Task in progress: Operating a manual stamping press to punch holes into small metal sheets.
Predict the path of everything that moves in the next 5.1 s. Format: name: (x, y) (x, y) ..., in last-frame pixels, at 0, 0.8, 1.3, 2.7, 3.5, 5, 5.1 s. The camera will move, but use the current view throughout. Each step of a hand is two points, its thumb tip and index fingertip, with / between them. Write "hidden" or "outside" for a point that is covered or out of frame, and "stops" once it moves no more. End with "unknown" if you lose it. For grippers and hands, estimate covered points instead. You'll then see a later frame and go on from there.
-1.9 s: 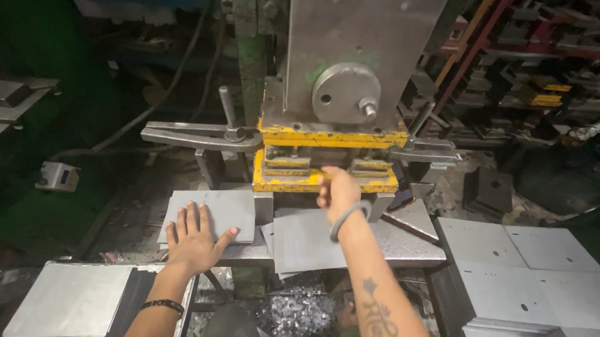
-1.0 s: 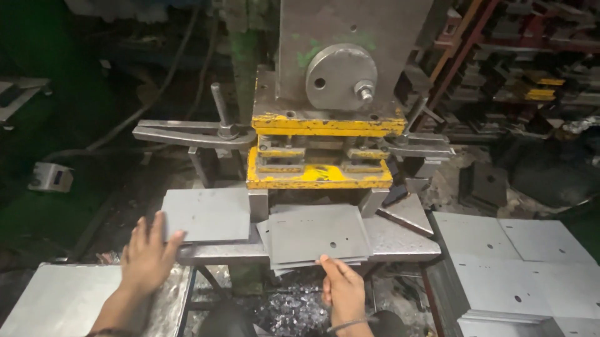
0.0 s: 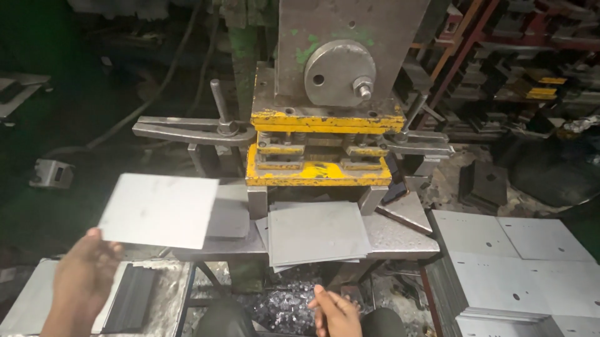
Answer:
grey metal sheet: (159, 211) (318, 164) (319, 160) (316, 233) (306, 236) stops
grey metal sheet: (225, 213) (225, 213) (225, 213) (174, 217) (192, 223) (318, 161) (317, 159)
grey metal sheet: hidden hidden hidden (232, 207) hidden (202, 216) (202, 215)
left hand: (94, 233)/(102, 233) (233, 186)/(242, 181) (241, 227)/(213, 200) (123, 237)/(127, 244) (139, 254)/(146, 254) (222, 224)/(203, 203) (218, 223)/(204, 203)
right hand: (320, 289)/(315, 309) (312, 164)/(310, 164) (322, 156)/(316, 165) (333, 254)/(332, 263) (315, 266)/(309, 287) (318, 158)/(316, 167) (318, 158)/(315, 167)

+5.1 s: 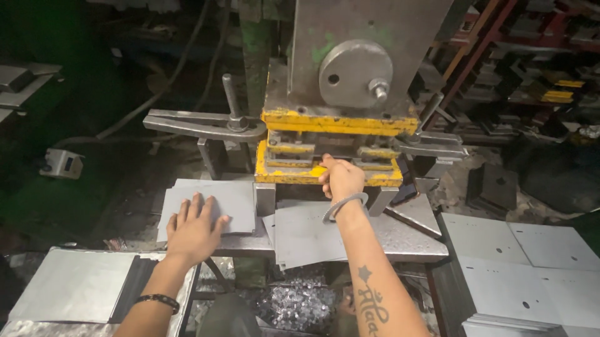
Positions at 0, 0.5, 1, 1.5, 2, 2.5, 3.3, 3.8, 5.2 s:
grey metal sheet: (328, 159) (325, 161) (332, 199) (314, 240) (314, 240) (314, 240) (314, 240) (314, 240) hidden
grey metal sheet: (208, 210) (174, 221) (157, 212) (327, 197) (325, 159) (326, 158) (330, 161) (331, 194) (320, 241)
grey metal sheet: hidden (222, 206) (222, 206) (222, 206) (222, 206) (222, 206) (191, 217) (189, 215) (326, 162)
left hand: (224, 219)/(210, 198) (176, 235)/(168, 214) (103, 237)/(115, 240) (270, 203)/(278, 203) (236, 189)/(245, 187) (232, 224)/(207, 196) (181, 227)/(150, 245) (138, 235)/(146, 245) (253, 185)/(264, 185)
right hand: (326, 157)/(323, 166) (330, 156)/(329, 158) (336, 232)/(335, 245) (327, 237)/(318, 236) (321, 157)/(320, 160) (328, 155)/(325, 165) (329, 157)/(328, 165) (339, 227)/(338, 242) (326, 165)/(322, 167)

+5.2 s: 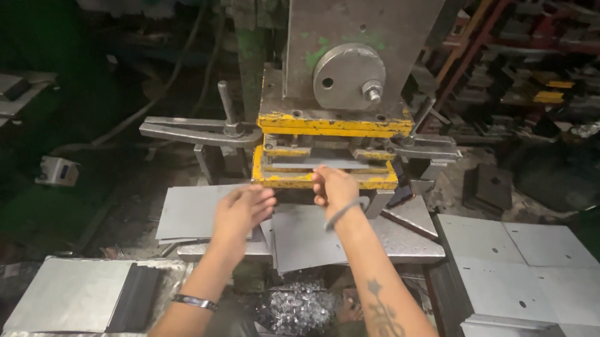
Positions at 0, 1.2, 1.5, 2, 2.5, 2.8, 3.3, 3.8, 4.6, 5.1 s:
grey metal sheet: (321, 164) (325, 156) (329, 210) (314, 241) (314, 241) (314, 241) (314, 241) (314, 241) hidden hidden
grey metal sheet: (199, 212) (181, 221) (160, 226) (308, 201) (326, 165) (324, 162) (326, 161) (325, 164) (326, 235) (321, 236)
grey metal sheet: hidden (204, 212) (204, 212) (204, 212) (204, 212) (204, 212) (207, 214) (198, 222) (179, 202) (249, 195)
left hand: (248, 189)/(260, 188) (153, 238)/(143, 249) (100, 249)/(114, 252) (247, 215)/(257, 214) (242, 189)/(248, 187) (202, 194)/(199, 190) (188, 233)/(149, 218) (169, 240)/(140, 247) (114, 222)/(119, 226) (211, 247)/(220, 234)
right hand: (322, 167)/(318, 169) (332, 161)/(328, 163) (335, 244)/(331, 254) (313, 245)/(307, 245) (321, 162)/(321, 166) (325, 159)/(325, 166) (326, 157)/(323, 168) (329, 160)/(333, 162) (336, 264)/(333, 286) (309, 256)/(299, 249)

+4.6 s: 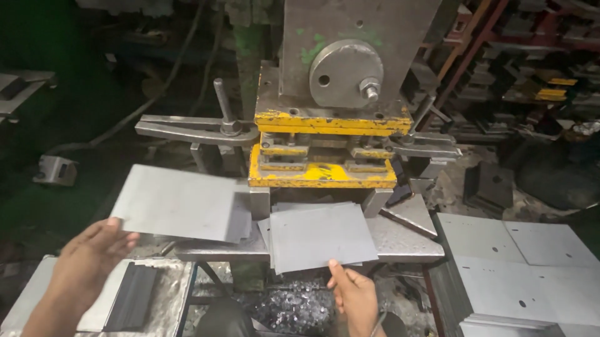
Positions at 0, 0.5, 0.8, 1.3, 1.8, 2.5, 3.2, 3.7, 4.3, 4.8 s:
grey metal sheet: (174, 203) (246, 195) (308, 194) (331, 181) (323, 161) (326, 160) (327, 162) (326, 223) (313, 240) (313, 240)
grey metal sheet: (238, 215) (238, 215) (238, 215) (238, 215) (238, 215) (181, 216) (181, 217) (174, 220) (328, 189) (327, 161)
left hand: (110, 223)/(116, 227) (208, 248)/(217, 235) (263, 224)/(272, 219) (287, 198)/(295, 199) (230, 194)/(240, 195) (168, 230)/(125, 229) (170, 233)/(138, 242) (128, 236)/(127, 241) (280, 196)/(286, 198) (234, 188)/(240, 187)
right hand: (335, 264)/(332, 286) (308, 257)/(297, 249) (317, 241)/(313, 225) (337, 206)/(332, 213) (321, 160)/(320, 163) (327, 157)/(321, 166) (329, 159)/(325, 160) (335, 258)/(331, 267) (331, 222)/(320, 226) (320, 160)/(321, 165)

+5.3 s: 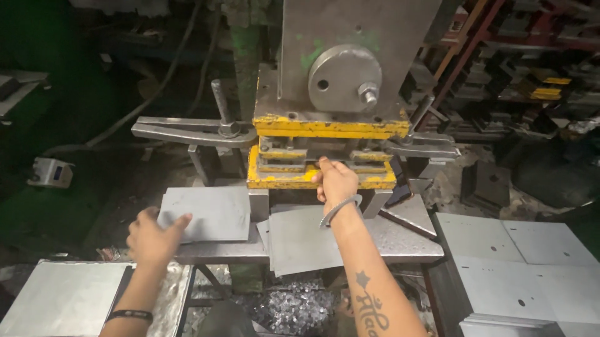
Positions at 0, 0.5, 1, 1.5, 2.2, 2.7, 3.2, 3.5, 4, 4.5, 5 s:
grey metal sheet: (322, 161) (324, 164) (325, 177) (320, 237) (311, 237) (311, 237) (311, 237) (311, 237) hidden hidden hidden
grey metal sheet: (205, 213) (197, 214) (186, 218) (182, 208) (322, 163) (321, 160) (320, 163) (321, 156) (319, 217) (310, 235) (310, 235)
grey metal sheet: hidden hidden (197, 212) (197, 212) (197, 212) (197, 212) (176, 221) (177, 220) (173, 220) (230, 214) (315, 178)
left hand: (189, 217)/(154, 209) (177, 228)/(149, 232) (160, 232)/(137, 238) (117, 211)/(134, 215) (256, 188)/(262, 186) (176, 212)/(140, 215) (147, 235)/(127, 244) (148, 234)/(122, 243) (135, 233)/(131, 241) (166, 217)/(182, 216) (265, 189)/(278, 190)
right hand: (324, 158)/(319, 165) (328, 160)/(323, 164) (335, 193)/(332, 197) (337, 257)/(329, 276) (318, 162)/(317, 166) (324, 158)/(321, 166) (326, 160)/(319, 165) (325, 148)/(326, 154) (327, 254)/(325, 263) (314, 265)/(306, 271) (321, 197)/(313, 203)

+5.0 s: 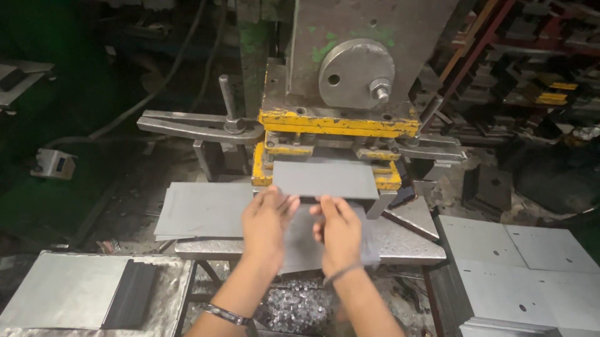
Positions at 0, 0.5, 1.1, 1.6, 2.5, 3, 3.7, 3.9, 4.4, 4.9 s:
grey metal sheet: (324, 180) (326, 163) (330, 162) (330, 162) (333, 230) (321, 237) stops
grey metal sheet: (203, 209) (203, 209) (206, 210) (206, 211) (181, 212) (195, 212) (329, 197) (331, 179) (328, 164) (330, 162)
left hand: (272, 188)/(284, 190) (215, 187)/(223, 186) (191, 221)/(174, 227) (190, 221)/(174, 224) (135, 221)/(136, 228) (149, 238)/(158, 247) (275, 204)/(287, 207) (285, 192)/(294, 194) (223, 198)/(229, 195) (185, 231)/(134, 225)
right hand: (326, 199)/(319, 204) (326, 159)/(323, 164) (330, 160)/(325, 167) (333, 164)/(326, 165) (337, 253)/(335, 259) (325, 258)/(320, 277) (312, 238)/(303, 238) (332, 197)/(324, 203) (326, 159)/(324, 165) (329, 158)/(323, 167)

